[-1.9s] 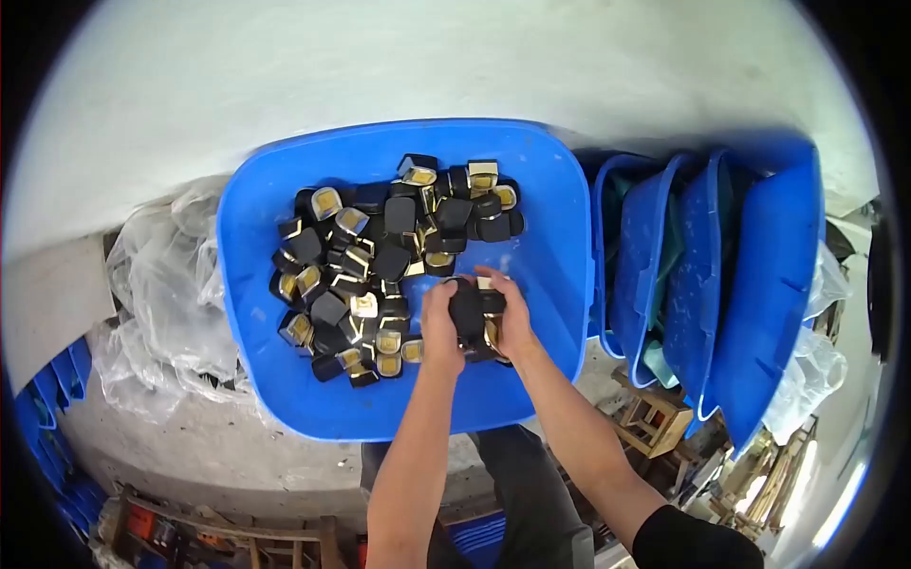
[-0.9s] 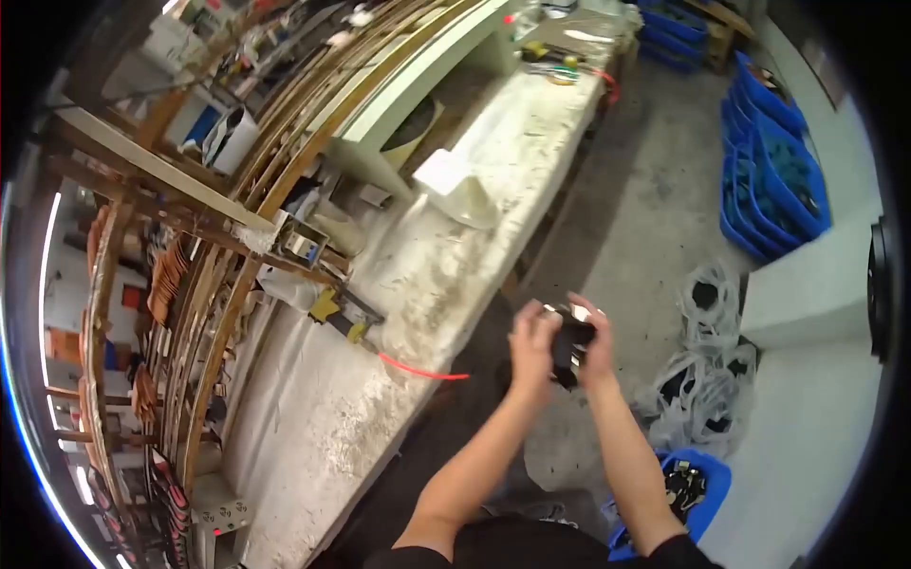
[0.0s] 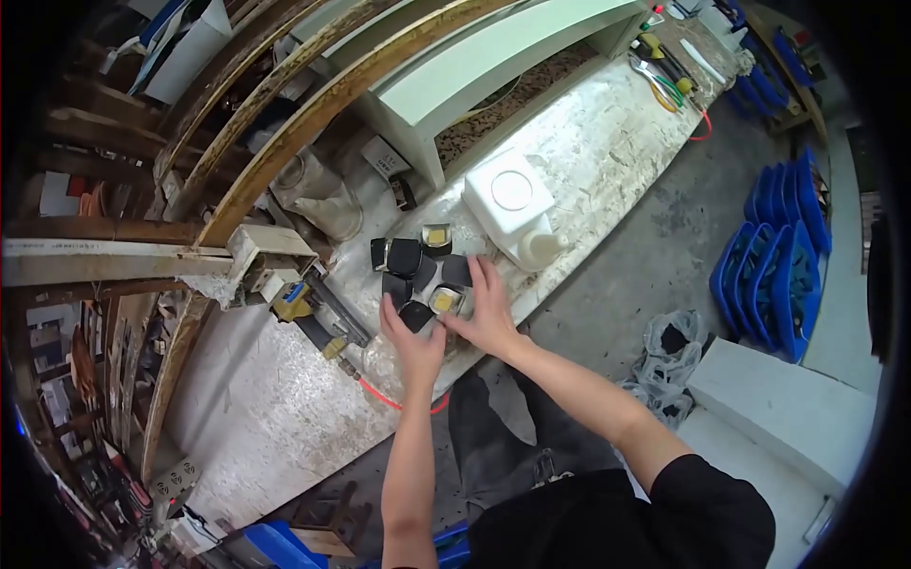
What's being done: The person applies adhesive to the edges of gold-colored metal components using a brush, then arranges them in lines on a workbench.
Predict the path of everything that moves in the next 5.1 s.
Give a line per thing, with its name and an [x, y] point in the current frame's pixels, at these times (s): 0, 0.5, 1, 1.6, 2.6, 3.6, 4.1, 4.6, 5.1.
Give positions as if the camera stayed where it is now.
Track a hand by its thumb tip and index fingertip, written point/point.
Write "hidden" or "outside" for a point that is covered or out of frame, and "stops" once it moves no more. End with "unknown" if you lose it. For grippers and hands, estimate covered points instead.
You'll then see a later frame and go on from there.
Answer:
bunch of black and gold components: [421, 276] [420, 281] [409, 293] stops
left hand: [433, 325]/[380, 297] [424, 335]/[389, 292] [407, 353]/[381, 295] [407, 363]/[380, 311] [572, 518]/[586, 503] [536, 514]/[539, 501] [526, 515]/[534, 504] stops
right hand: [449, 312]/[468, 257] [447, 322]/[454, 257] [427, 303]/[432, 264] [456, 296]/[453, 281] [543, 537]/[535, 539] [526, 520]/[521, 523] stops

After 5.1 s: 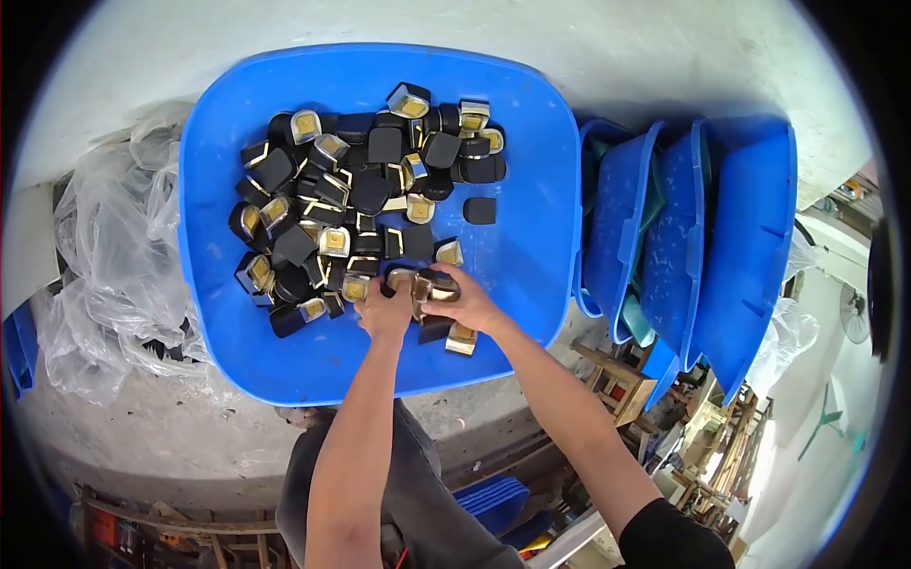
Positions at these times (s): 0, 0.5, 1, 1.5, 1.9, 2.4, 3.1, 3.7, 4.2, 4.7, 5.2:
bunch of black and gold components: [423, 292] [416, 299] [421, 308] [381, 306] hidden outside outside outside stops
left hand: [406, 282]/[386, 287] [401, 287]/[382, 282] [392, 294]/[391, 290] [364, 304]/[352, 290] unknown
right hand: [426, 307]/[429, 273] [417, 298]/[421, 281] [414, 291]/[405, 292] [395, 291]/[392, 274] unknown

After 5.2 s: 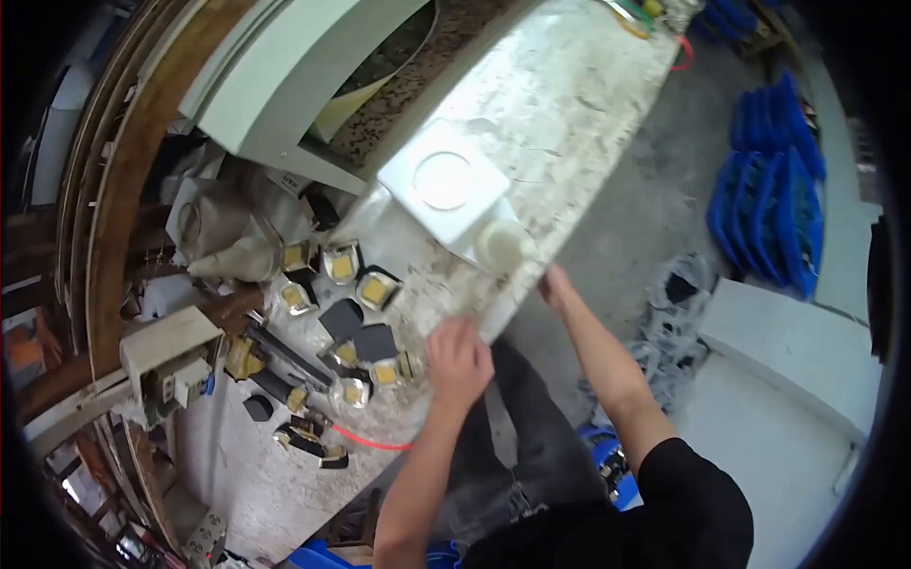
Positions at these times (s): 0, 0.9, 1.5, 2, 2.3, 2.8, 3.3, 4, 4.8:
white-topped wooden stool: hidden [587, 268] [563, 380] [559, 391] [577, 362] hidden hidden hidden hidden
white glue dispenser: [450, 192] [450, 192] [450, 192] [450, 192] [450, 192] [450, 192] [450, 192] [442, 188] [423, 244]
black and gold component: [335, 458] [335, 458] [335, 458] [335, 458] [335, 458] [335, 458] [335, 458] [335, 458] [313, 464]
left hand: [477, 342]/[477, 320] [484, 338]/[486, 317] [484, 346]/[486, 323] [484, 351]/[487, 327] [427, 484]/[425, 475] [482, 429]/[480, 420] [442, 429]/[439, 421] [395, 404]/[375, 396] [320, 449]/[301, 454]
right hand: [554, 238]/[544, 224] [627, 284]/[600, 276] [598, 399]/[574, 397] [583, 390]/[601, 391] [574, 329]/[589, 317] [534, 363]/[531, 355] [591, 247]/[584, 241] [474, 204]/[424, 130] [415, 293]/[363, 214]

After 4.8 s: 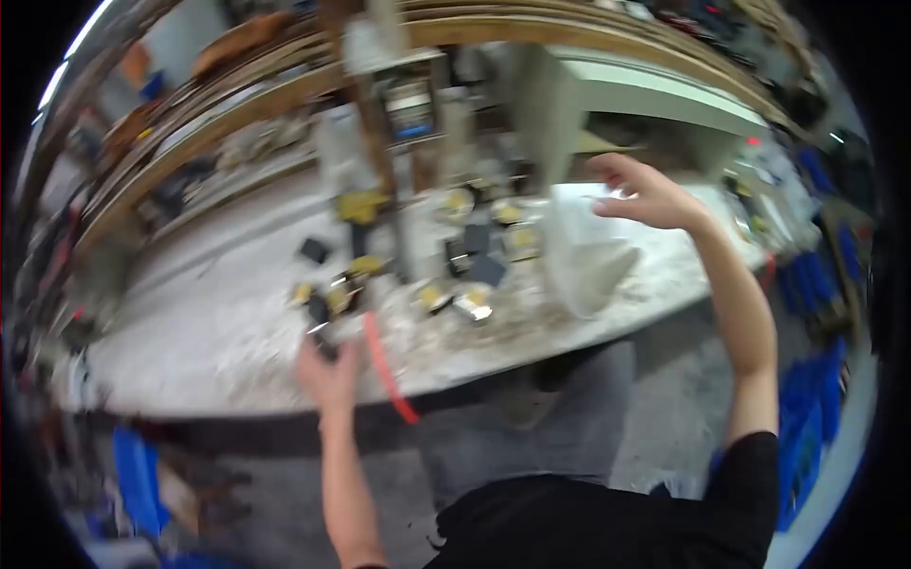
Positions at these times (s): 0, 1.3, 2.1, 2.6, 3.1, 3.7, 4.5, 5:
yellow glue brush: hidden [619, 290] [614, 322] [631, 293] [623, 293] [613, 284] [629, 308] [689, 277]
black and gold component: [325, 343] [531, 364] [502, 322] [497, 377] [485, 386] [486, 386] [487, 377] [511, 380]
left hand: [338, 345]/[316, 332] [539, 393]/[524, 350] [514, 340]/[493, 306] [499, 402]/[476, 360] [490, 414]/[468, 370] [495, 413]/[468, 369] [498, 404]/[473, 357] [520, 403]/[500, 363]
right hand: [603, 219]/[596, 176] [671, 214]/[682, 216] [621, 324]/[613, 314] [636, 296]/[633, 292] [626, 301]/[622, 298] [615, 294]/[613, 292] [622, 317]/[621, 306] [704, 280]/[696, 261]

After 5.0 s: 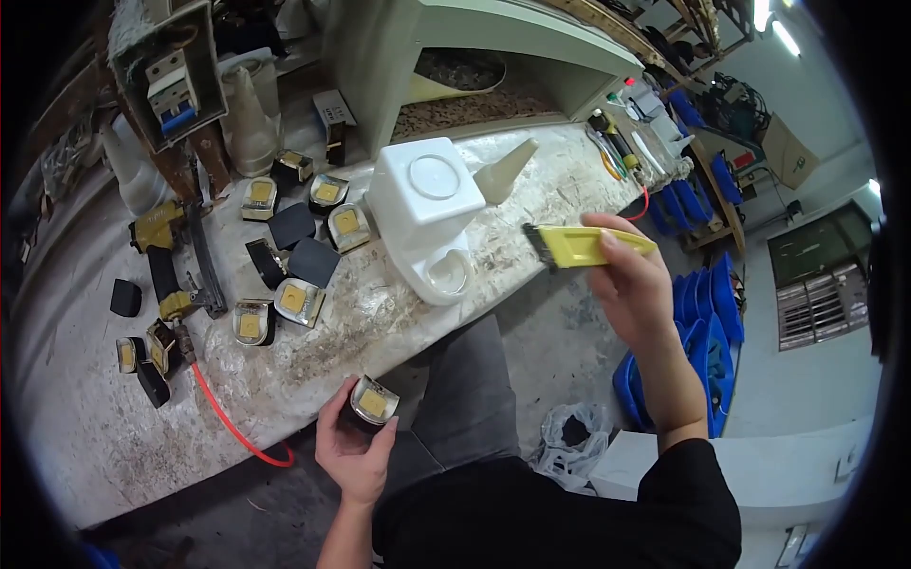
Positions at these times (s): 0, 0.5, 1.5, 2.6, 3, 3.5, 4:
yellow glue brush: [587, 246] [515, 415] [459, 470] outside [351, 568] [293, 423] [226, 362]
black and gold component: [372, 404] [391, 415] [352, 461] [286, 564] [263, 560] [121, 427] [106, 445]
left hand: [392, 425]/[351, 388] [414, 412]/[377, 448] [380, 452]/[325, 502] outside/[243, 515] outside/[226, 512] [128, 453]/[97, 423] [119, 457]/[89, 475]
right hand: [609, 249]/[594, 225] [518, 417]/[509, 400] [475, 489]/[458, 500] outside [365, 549]/[351, 567] [315, 402]/[278, 386] [231, 340]/[206, 326]

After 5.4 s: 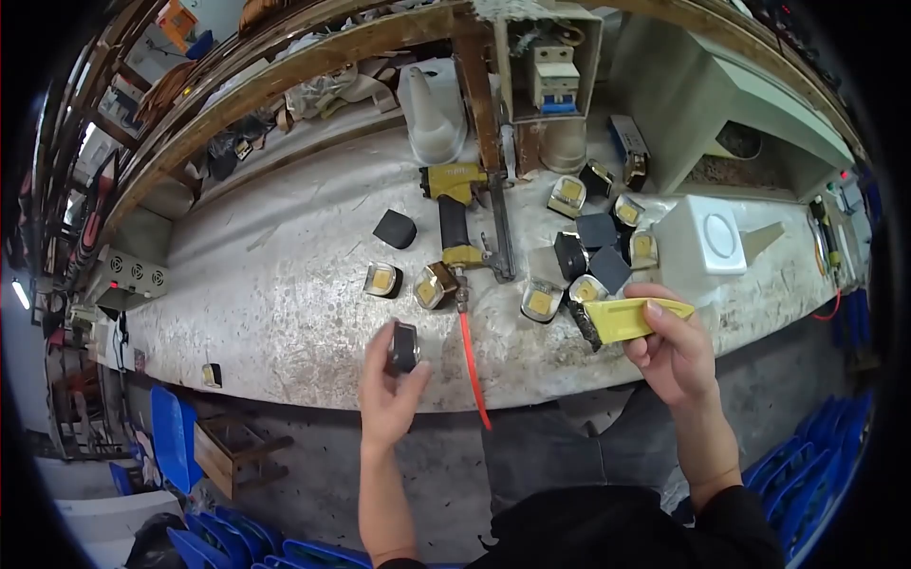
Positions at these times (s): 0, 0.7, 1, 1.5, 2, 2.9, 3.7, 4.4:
yellow glue brush: [629, 319] [628, 410] [661, 463] [679, 467] [654, 501] [593, 536] [586, 393] [591, 340]
black and gold component: [403, 347] [488, 412] [563, 443] [565, 444] [563, 468] [514, 507] [340, 335] [202, 346]
left hand: [420, 363]/[404, 326] [509, 414]/[479, 411] [588, 442]/[574, 485] [583, 447]/[576, 483] [583, 500]/[549, 482] [510, 556]/[519, 468] [354, 350]/[303, 330] [210, 353]/[187, 342]
right hand: [650, 304]/[627, 283] [644, 402]/[629, 382] [671, 457]/[670, 443] [662, 485]/[661, 484] [670, 534]/[656, 551] [651, 519]/[617, 541] [603, 390]/[588, 375] [607, 337]/[601, 316]

